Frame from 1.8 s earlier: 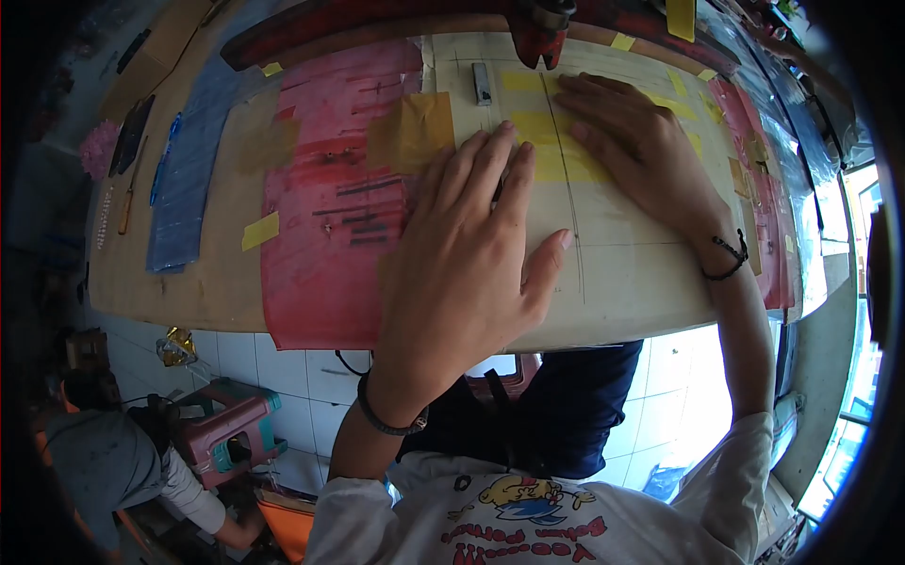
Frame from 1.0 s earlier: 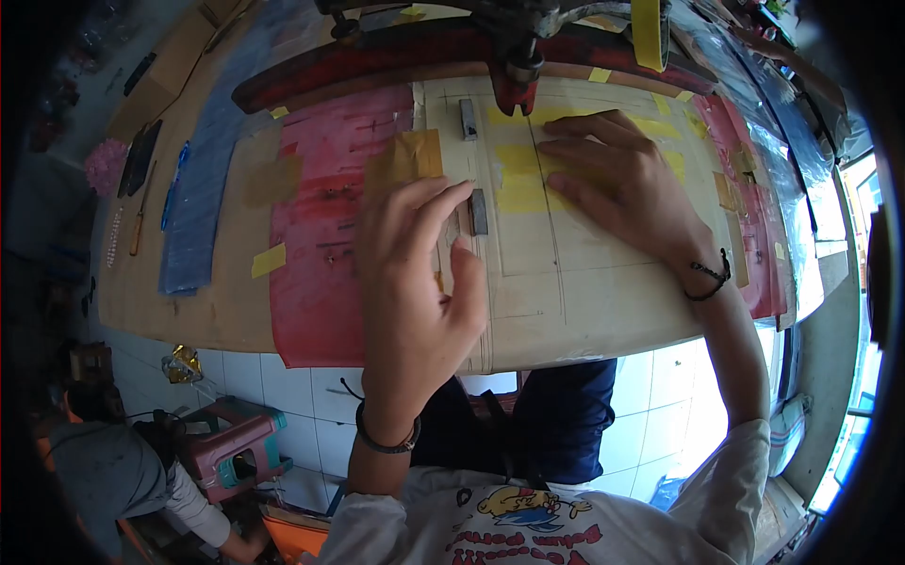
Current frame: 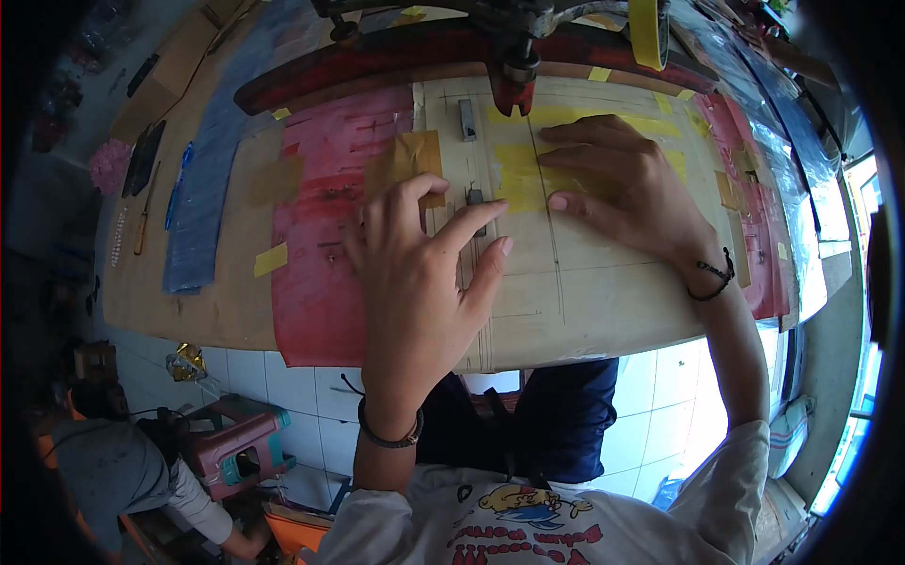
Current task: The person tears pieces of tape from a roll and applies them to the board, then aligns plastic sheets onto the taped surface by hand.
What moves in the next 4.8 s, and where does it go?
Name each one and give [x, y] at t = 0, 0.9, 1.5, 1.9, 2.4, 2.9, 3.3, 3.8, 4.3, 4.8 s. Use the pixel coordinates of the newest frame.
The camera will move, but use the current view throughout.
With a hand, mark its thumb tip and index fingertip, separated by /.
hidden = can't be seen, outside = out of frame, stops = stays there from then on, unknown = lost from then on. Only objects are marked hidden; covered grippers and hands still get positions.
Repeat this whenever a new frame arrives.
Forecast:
left hand: [495, 247]/[488, 206] [498, 247]/[490, 208] [506, 251]/[493, 200] [505, 252]/[492, 212] [442, 390]/[452, 384] [476, 386]/[455, 354] [468, 343]/[458, 313] [465, 351]/[446, 319] [467, 362]/[446, 326] [471, 365]/[451, 333]
right hand: [556, 203]/[554, 163] [561, 195]/[557, 162] [566, 184]/[556, 159] [567, 185]/[556, 164] [665, 410]/[660, 412] [540, 384]/[573, 348] [522, 338]/[530, 314] [524, 343]/[534, 322] [523, 350]/[546, 330] [522, 354]/[547, 335]

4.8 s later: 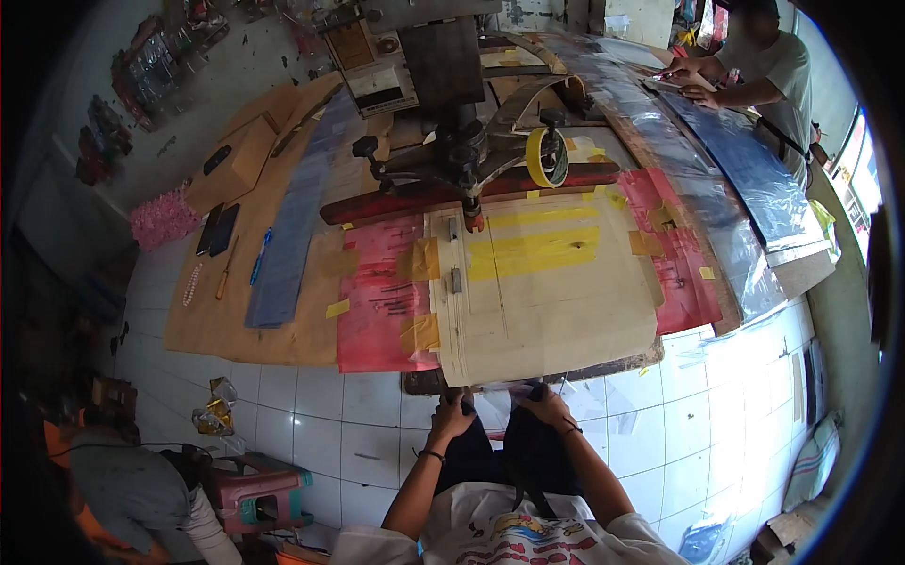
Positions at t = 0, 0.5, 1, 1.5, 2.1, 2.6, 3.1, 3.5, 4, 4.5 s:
left hand: [476, 415]/[461, 391] [466, 409]/[459, 387] [478, 330]/[474, 300] [479, 321]/[471, 290] [478, 322]/[470, 286] [485, 332]/[480, 300] [484, 328]/[476, 285] [488, 288]/[497, 255] [471, 278]/[490, 244] [458, 251]/[478, 218]
right hand: [516, 401]/[539, 389] [527, 391]/[547, 367] [536, 309]/[528, 284] [510, 276]/[509, 245] [501, 264]/[498, 235] [525, 258]/[534, 223] [538, 246]/[538, 241] [534, 265]/[528, 254] [547, 275]/[548, 262] [558, 262]/[554, 229]

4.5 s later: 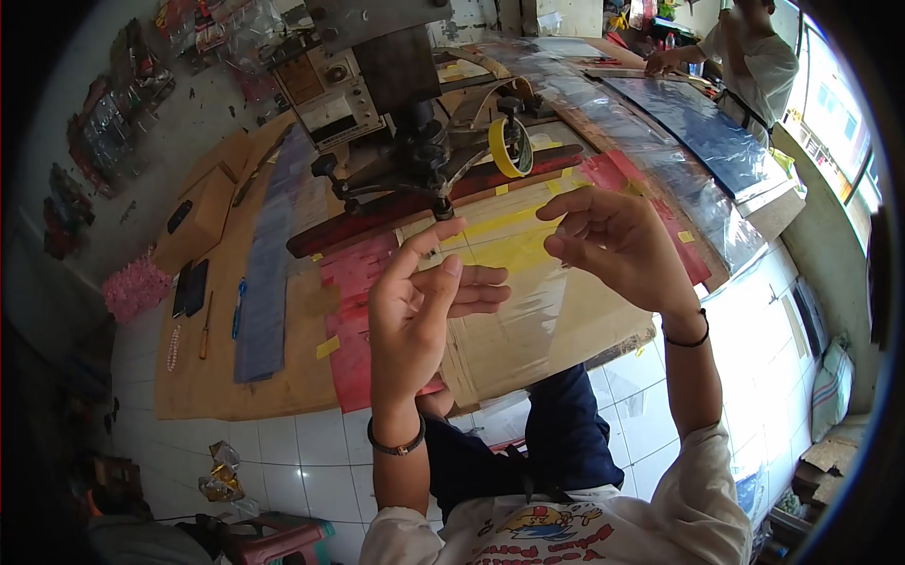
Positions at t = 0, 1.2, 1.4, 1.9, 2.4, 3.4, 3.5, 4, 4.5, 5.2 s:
clear plastic sheet: [526, 275] [528, 260] [507, 283] [550, 295] [216, 529] [566, 390] [565, 391] [527, 402] [509, 300] [509, 275]
left hand: [451, 254]/[462, 219] [466, 252]/[449, 192] [476, 250]/[453, 189] [552, 258]/[523, 197] unknown
right hand: [551, 247]/[539, 217] [555, 239]/[545, 195] [542, 312]/[519, 286] [568, 314]/[553, 292] [515, 457]/[509, 456] [805, 276]/[805, 251] [786, 291]/[785, 248] [581, 303]/[569, 280] [522, 292]/[520, 264] [512, 263]/[495, 240]

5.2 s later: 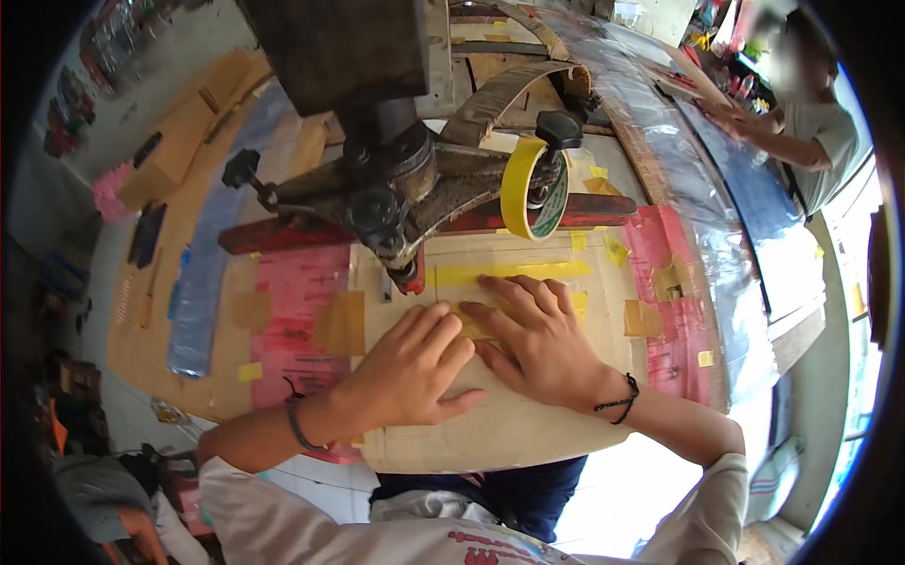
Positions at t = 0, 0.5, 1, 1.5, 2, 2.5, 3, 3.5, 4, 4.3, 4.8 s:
clear plastic sheet: [478, 353] [485, 350] [463, 362] [461, 368] [452, 366] [454, 352] [452, 345] [444, 352] stops
left hand: [478, 396]/[454, 354] [483, 403]/[462, 352] [442, 410]/[447, 340] [439, 404]/[438, 337] [439, 401]/[439, 327] [433, 405]/[439, 327] [433, 405]/[440, 328] [420, 393]/[431, 320] [415, 373]/[421, 302] [409, 360]/[412, 291] [412, 347]/[407, 285]
right hand: [484, 349]/[472, 310] [503, 331]/[492, 313] [494, 341]/[489, 316] [493, 342]/[488, 323] [480, 355]/[472, 321] [484, 353]/[468, 318] [490, 351]/[477, 319] [488, 345]/[474, 314] [477, 334]/[462, 296] [475, 330]/[467, 306] [471, 338]/[463, 305]

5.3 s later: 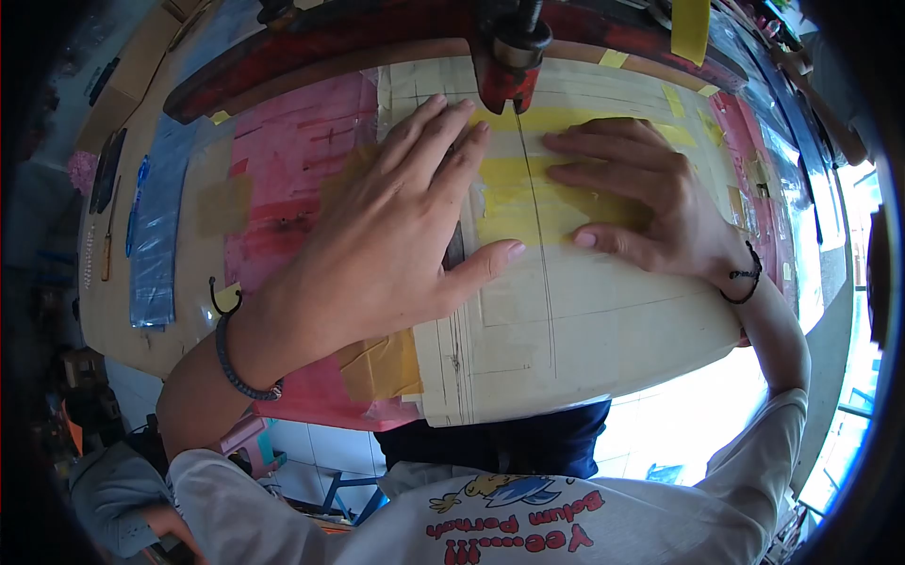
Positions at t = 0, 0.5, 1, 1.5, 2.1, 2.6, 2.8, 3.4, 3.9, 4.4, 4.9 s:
left hand: [498, 243]/[474, 128] [484, 237]/[469, 122] [485, 239]/[470, 130] [470, 228]/[467, 130] [473, 228]/[465, 127] [469, 225]/[457, 132] [453, 191]/[446, 120] [459, 187]/[439, 136] [479, 213]/[457, 182] [482, 235]/[445, 232] [488, 244]/[455, 243]
right hand: [579, 232]/[565, 169] [581, 262]/[561, 192] [580, 226]/[570, 169] [580, 234]/[566, 173] [581, 237]/[563, 173] [580, 232]/[568, 176] [581, 222]/[571, 181] [591, 213]/[584, 195] [586, 214]/[585, 200] [592, 223]/[593, 208] [592, 228]/[593, 212]

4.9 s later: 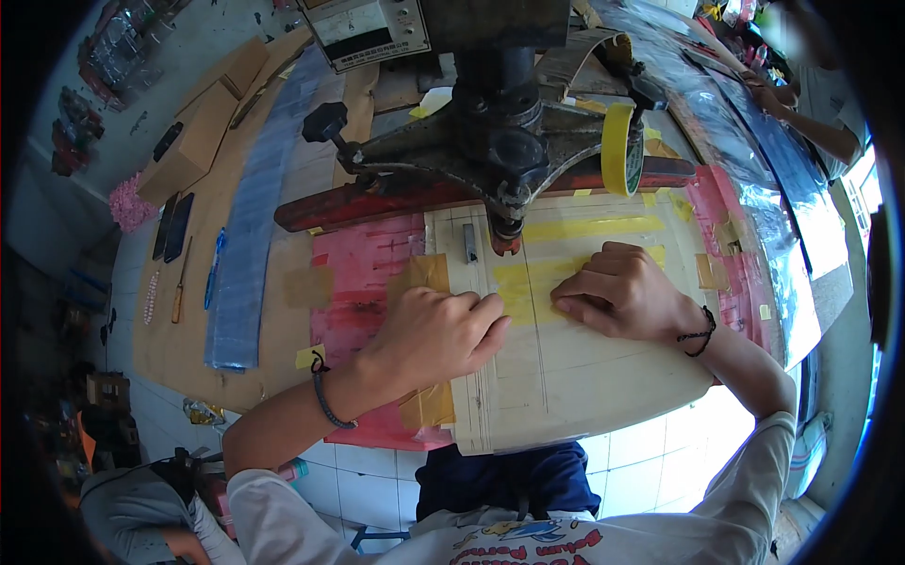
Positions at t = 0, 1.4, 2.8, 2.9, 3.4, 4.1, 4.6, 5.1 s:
left hand: [499, 323]/[478, 323] [509, 330]/[473, 327] [493, 314]/[478, 260] [495, 313]/[479, 258] [502, 307]/[491, 246] [512, 319]/[505, 284] [511, 369]/[519, 320] [528, 371]/[525, 302]
right hand: [569, 308]/[570, 298] [572, 308]/[571, 299] [569, 293]/[558, 266] [566, 295]/[545, 253] [582, 318]/[567, 292] [578, 314]/[574, 283] [581, 345]/[581, 319] [575, 327]/[579, 300]

